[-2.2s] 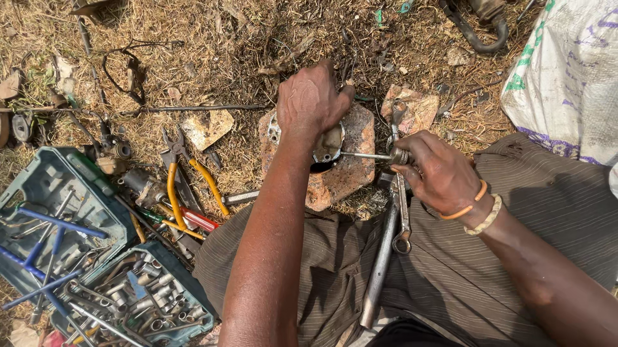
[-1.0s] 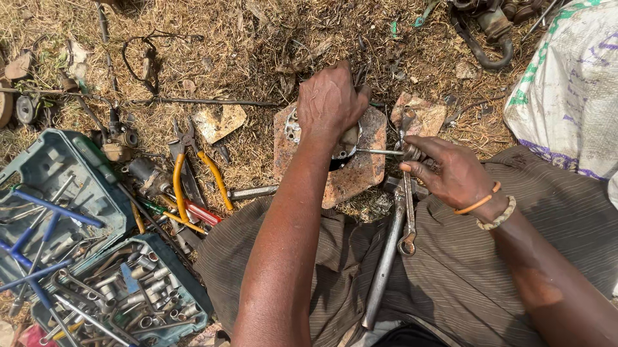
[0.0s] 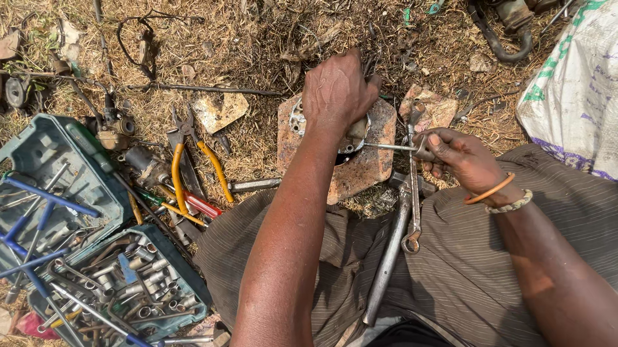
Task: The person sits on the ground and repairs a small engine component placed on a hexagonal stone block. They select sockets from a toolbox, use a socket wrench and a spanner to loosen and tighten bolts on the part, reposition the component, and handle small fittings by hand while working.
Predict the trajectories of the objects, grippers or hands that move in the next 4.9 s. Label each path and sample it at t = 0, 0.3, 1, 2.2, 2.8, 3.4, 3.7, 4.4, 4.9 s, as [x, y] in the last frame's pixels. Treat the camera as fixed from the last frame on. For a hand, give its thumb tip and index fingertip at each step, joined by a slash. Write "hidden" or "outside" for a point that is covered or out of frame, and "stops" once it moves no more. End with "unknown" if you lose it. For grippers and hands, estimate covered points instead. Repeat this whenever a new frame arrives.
round metal engine housing: [332, 130] [332, 130] [330, 128] [325, 120] [325, 115] [322, 119] stops
thin rod with cylindrical metal head: [411, 147] [412, 148] [408, 145] [424, 145] [426, 139] [423, 140] [416, 138] [411, 139] [411, 142]
long offset ring spanner: [414, 183] [414, 183] [414, 183] [414, 183] [489, 220] [473, 128] [450, 139] stops
left hand: [377, 76]/[352, 75] [378, 77]/[353, 73] [374, 80]/[352, 70] [411, 143]/[416, 122] [407, 141]/[417, 119] [402, 140]/[413, 122] [397, 141]/[412, 119] [418, 152]/[404, 127] [419, 157]/[407, 126]
right hand: [430, 138]/[415, 143] [429, 127]/[411, 145] [413, 157]/[417, 132] [439, 196]/[425, 172] [472, 194]/[461, 189] [453, 100]/[439, 110] [424, 125]/[416, 134] [426, 136]/[419, 131] [419, 133]/[415, 142]

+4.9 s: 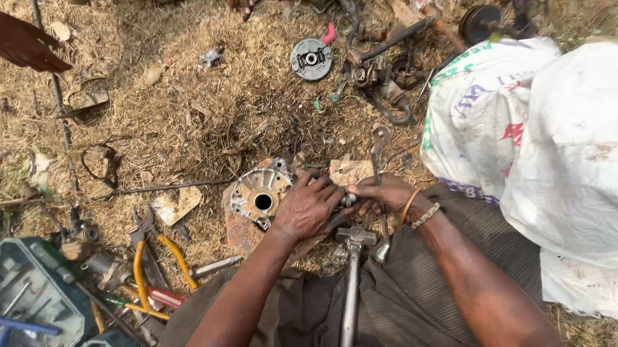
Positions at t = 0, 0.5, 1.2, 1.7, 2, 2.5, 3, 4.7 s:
round metal engine housing: [263, 195] [264, 194] [262, 200] [261, 204] [262, 206] [262, 206] [255, 205] [267, 194]
thin rod with cylindrical metal head: [348, 200] [350, 198] [350, 203] [349, 205] [351, 206] [351, 205] [340, 205] [345, 234]
long offset ring spanner: [379, 191] [383, 191] [411, 141] [379, 131] [376, 122] [393, 110] [392, 119] hidden
left hand: [353, 211]/[340, 187] [355, 209]/[334, 193] [354, 213]/[337, 192] [354, 218]/[334, 199] [355, 220]/[337, 196] [353, 220]/[336, 199] [312, 160]/[296, 150] [293, 148]/[287, 131]
right hand: [353, 191]/[354, 198] [362, 176]/[360, 184] [441, 92]/[417, 119] [390, 87]/[377, 111] [394, 81]/[368, 103] [423, 78]/[389, 78] [435, 73]/[413, 65] unknown

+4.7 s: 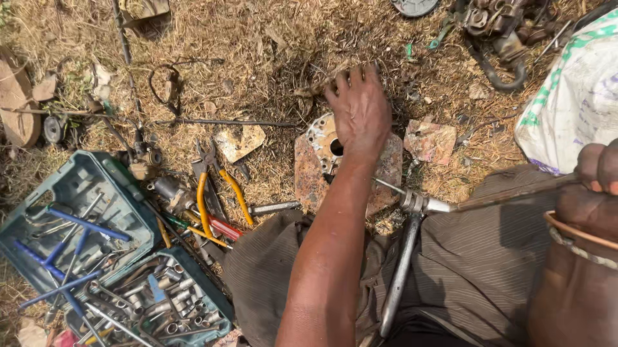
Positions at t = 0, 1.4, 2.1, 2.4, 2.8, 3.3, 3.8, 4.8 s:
round metal engine housing: [330, 143] [262, 177] [269, 174] [277, 162] [269, 171] [273, 152] [266, 165] [282, 174]
thin rod with cylindrical metal head: [408, 199] [331, 163] [337, 169] [328, 165] [339, 177] [330, 160] [324, 160] [338, 162]
long offset ring spanner: hidden [286, 151] [289, 232] [275, 232] [305, 214] [362, 223] [393, 217] [395, 218]
left hand: [368, 97]/[365, 75] [247, 118]/[250, 119] [258, 118]/[253, 113] [261, 106]/[264, 111] [262, 99]/[265, 110] [254, 86]/[255, 96] [249, 117]/[257, 128] [260, 132]/[268, 143]

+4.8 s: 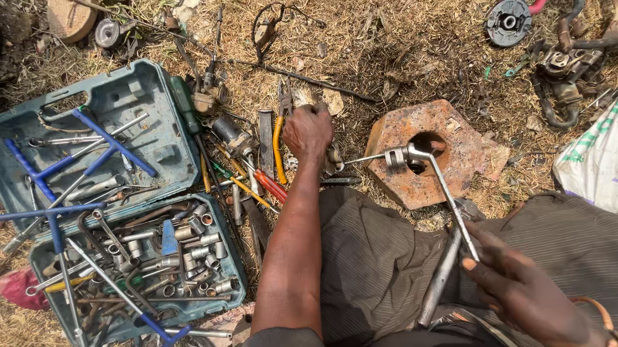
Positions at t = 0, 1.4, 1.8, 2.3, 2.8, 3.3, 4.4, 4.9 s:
round metal engine housing: [324, 157] [326, 168] [325, 152] [326, 166] [335, 158] [364, 153] [359, 162] [367, 150]
thin rod with cylindrical metal head: [385, 158] [394, 163] [389, 155] [390, 165] [400, 150] [436, 158] [436, 181] [439, 174]
long offset ring spanner: [454, 212] [467, 216] [443, 191] [462, 216] [477, 200] [508, 205] [476, 258] [466, 245]
left hand: [317, 110]/[320, 123] [316, 121]/[318, 136] [318, 99]/[321, 116] [311, 123]/[312, 134] [325, 111]/[328, 125] [401, 104]/[384, 116] [395, 114]/[381, 132] [411, 99]/[394, 118]
right hand: [463, 264]/[456, 229] [484, 276]/[485, 235] [456, 214]/[460, 178] [488, 267]/[477, 246] [493, 250]/[493, 212] [525, 250]/[521, 213] [491, 313]/[497, 276] [470, 292]/[482, 264]

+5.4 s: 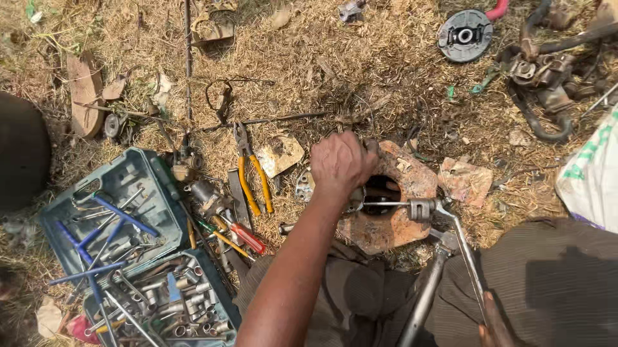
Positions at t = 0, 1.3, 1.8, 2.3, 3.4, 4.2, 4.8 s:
round metal engine housing: [330, 193] [329, 178] [351, 180] [362, 177] [374, 166] [360, 188] [360, 174]
thin rod with cylindrical metal head: [409, 208] [401, 193] [429, 174] [437, 165] [436, 138] [418, 154] [418, 143]
long offset ring spanner: [471, 265] [455, 252] [494, 233] [533, 208] [492, 164] [478, 162] [506, 164]
left hand: [372, 138]/[350, 155] [360, 128]/[349, 136] [378, 142]/[355, 136] [383, 139]/[360, 128] [387, 117]/[365, 132] [361, 156]/[337, 160] [358, 140]/[338, 147]
right hand: [475, 307]/[484, 281] [457, 304]/[464, 282] [498, 284]/[499, 256] [564, 265]/[558, 239] [493, 187]/[514, 187] [467, 187]/[491, 174] [534, 195]/[547, 193]

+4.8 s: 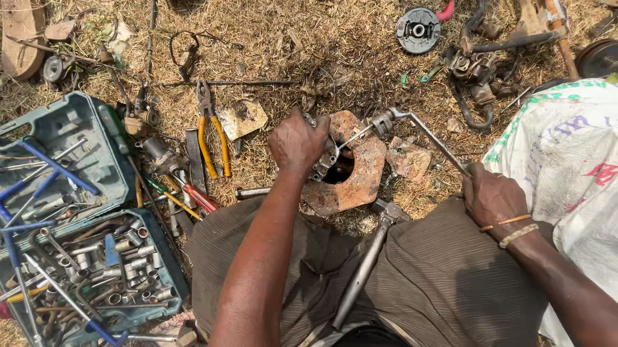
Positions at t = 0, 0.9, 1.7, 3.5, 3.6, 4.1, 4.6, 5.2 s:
round metal engine housing: [319, 152] [323, 157] [324, 162] [318, 167] [321, 167] [317, 167] [306, 162] [298, 153]
thin rod with cylindrical metal head: [374, 126] [376, 130] [381, 146] [382, 159] [383, 159] [379, 171] [380, 174] [366, 185]
long offset ring spanner: [444, 151] [447, 118] [446, 101] hidden [436, 112] [468, 119] [461, 127] [429, 246]
left hand: [320, 118]/[301, 124] [325, 119]/[302, 124] [338, 124]/[309, 121] [327, 122]/[323, 129] [329, 122]/[324, 126] [337, 123]/[326, 132] [332, 119]/[331, 124] [341, 119]/[330, 111]
right hand: [464, 179]/[474, 178] [486, 60]/[479, 64] [483, 3]/[475, 23] unknown

